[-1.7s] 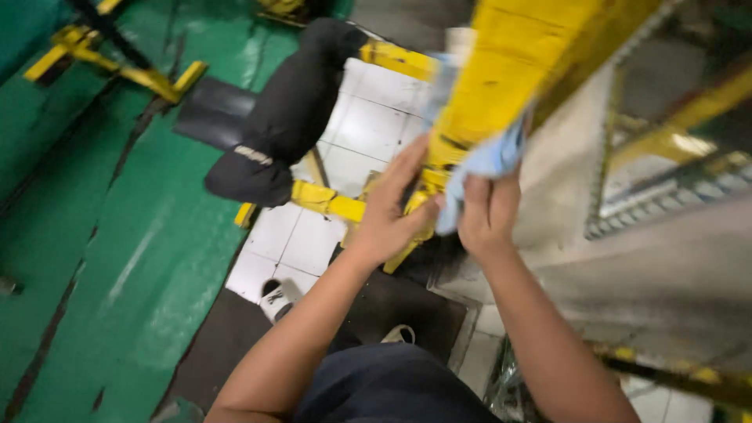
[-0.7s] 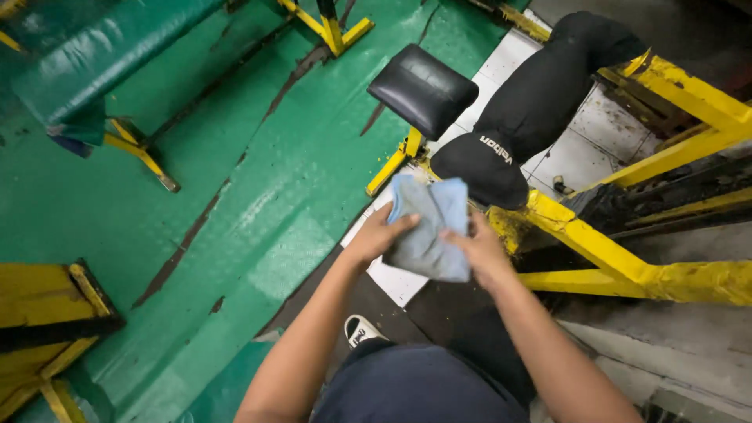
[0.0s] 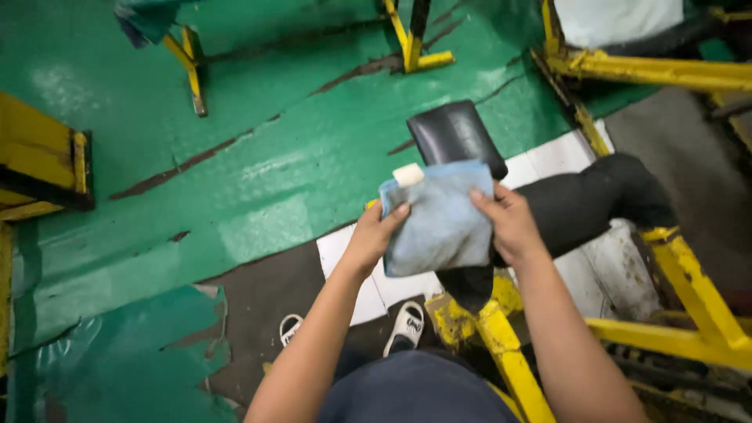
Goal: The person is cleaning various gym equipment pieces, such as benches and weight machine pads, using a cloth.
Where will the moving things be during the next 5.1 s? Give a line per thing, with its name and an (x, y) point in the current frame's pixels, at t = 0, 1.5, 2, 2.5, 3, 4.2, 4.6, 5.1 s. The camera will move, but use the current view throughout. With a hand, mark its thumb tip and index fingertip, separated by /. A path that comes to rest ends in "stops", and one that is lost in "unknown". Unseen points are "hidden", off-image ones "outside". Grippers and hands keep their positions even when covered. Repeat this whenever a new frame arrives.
light blue cleaning cloth: (438, 219) (272, 204) (203, 192) (242, 102) (300, 41) outside outside outside
left hand: (408, 209)/(412, 204) (242, 193)/(260, 186) (200, 198)/(204, 174) (163, 74)/(193, 83) (273, 4)/(285, 15) outside outside outside
right hand: (475, 196)/(468, 185) (274, 188)/(258, 184) (209, 183)/(195, 182) (289, 70)/(269, 76) (316, 36)/(309, 40) outside outside outside

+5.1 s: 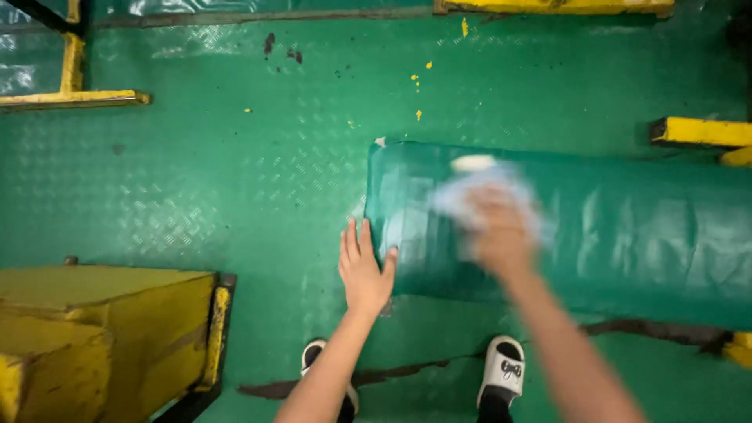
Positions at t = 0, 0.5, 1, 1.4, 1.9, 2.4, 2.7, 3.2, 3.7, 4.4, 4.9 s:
light blue cleaning cloth: (488, 200) (429, 156) (475, 201) (306, 319) outside outside outside outside outside outside outside
left hand: (390, 250)/(363, 222) (420, 262)/(371, 222) (425, 278)/(370, 218) (305, 362)/(273, 321) outside outside outside outside outside outside outside
right hand: (475, 228)/(468, 199) (402, 177)/(407, 147) (455, 231)/(455, 190) (326, 296)/(307, 320) outside/(20, 193) outside outside outside outside outside outside

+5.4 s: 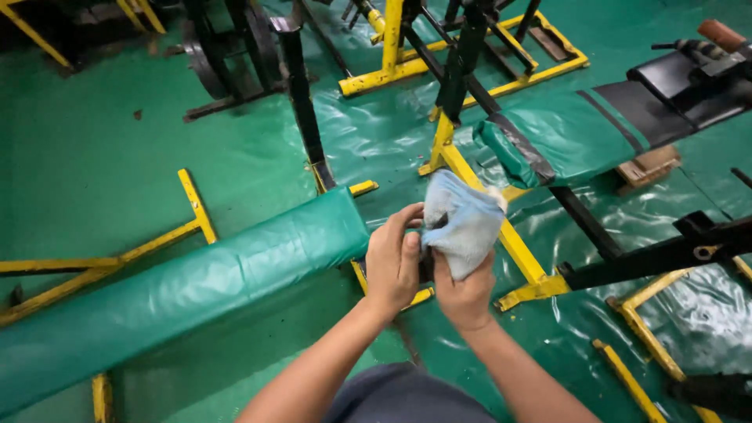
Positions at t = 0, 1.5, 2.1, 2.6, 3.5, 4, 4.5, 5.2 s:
light blue cleaning cloth: (462, 221) (458, 256) (403, 275) (489, 279) (451, 229) (434, 270) (464, 222) (511, 249)
left hand: (417, 232)/(420, 206) (395, 250)/(410, 221) (378, 245)/(383, 232) (384, 256)/(379, 235) (402, 262)/(395, 233) (402, 262)/(397, 233) (398, 258)/(391, 227) (464, 298)/(455, 297)
right hand: (439, 251)/(479, 227) (443, 257)/(464, 245) (413, 297)/(403, 259) (458, 293)/(507, 264) (483, 233)/(455, 209) (462, 249)/(443, 234) (451, 233)/(445, 219) (527, 225)/(498, 235)

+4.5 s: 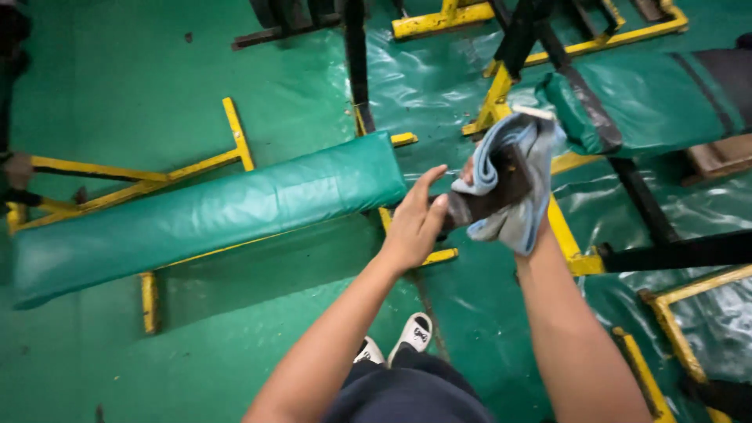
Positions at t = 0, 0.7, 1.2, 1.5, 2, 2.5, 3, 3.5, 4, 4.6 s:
light blue cleaning cloth: (515, 176) (557, 216) (590, 149) (566, 90) (461, 33) outside outside outside outside outside
left hand: (442, 199)/(440, 167) (495, 259)/(486, 257) (519, 167)/(518, 164) (520, 103)/(512, 97) (436, 85)/(409, 81) outside outside outside outside outside
right hand: (499, 186)/(494, 172) (581, 193)/(545, 199) (617, 114)/(577, 116) (582, 58)/(545, 65) outside/(436, 11) outside outside outside outside outside

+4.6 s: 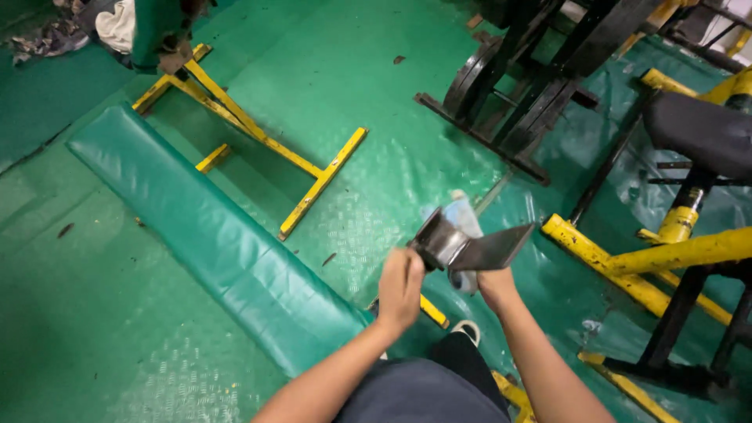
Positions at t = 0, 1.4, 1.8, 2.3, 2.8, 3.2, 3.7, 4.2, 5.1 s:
light blue cleaning cloth: (461, 229) (507, 76) outside outside outside outside outside outside outside
left hand: (417, 265)/(414, 255) (480, 89)/(470, 87) outside outside outside outside outside outside outside
right hand: (474, 253)/(472, 240) (516, 39)/(485, 58) outside outside outside outside outside/(146, 6) outside/(159, 11) outside

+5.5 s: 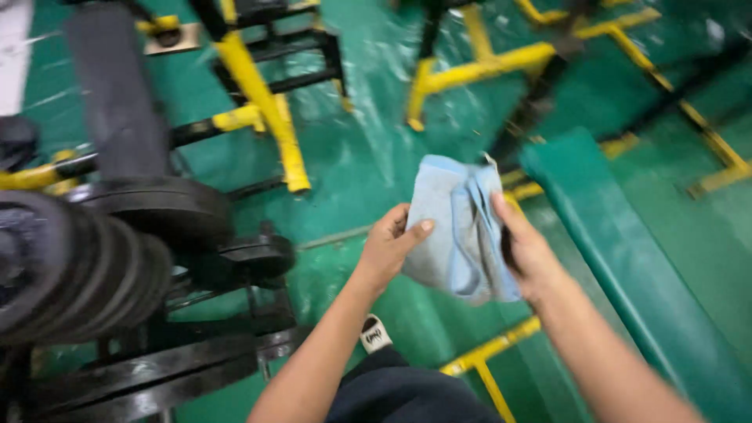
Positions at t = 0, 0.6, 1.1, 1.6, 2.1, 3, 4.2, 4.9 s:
light blue cleaning cloth: (461, 230) (354, 144) (290, 112) (195, 107) (51, 173) outside outside outside
left hand: (430, 227)/(434, 215) (322, 143)/(320, 147) (258, 90)/(259, 99) (157, 103)/(159, 115) outside outside outside outside
right hand: (499, 196)/(465, 197) (366, 105)/(361, 107) (275, 73)/(272, 80) (166, 73)/(169, 84) (26, 145)/(26, 158) outside outside outside

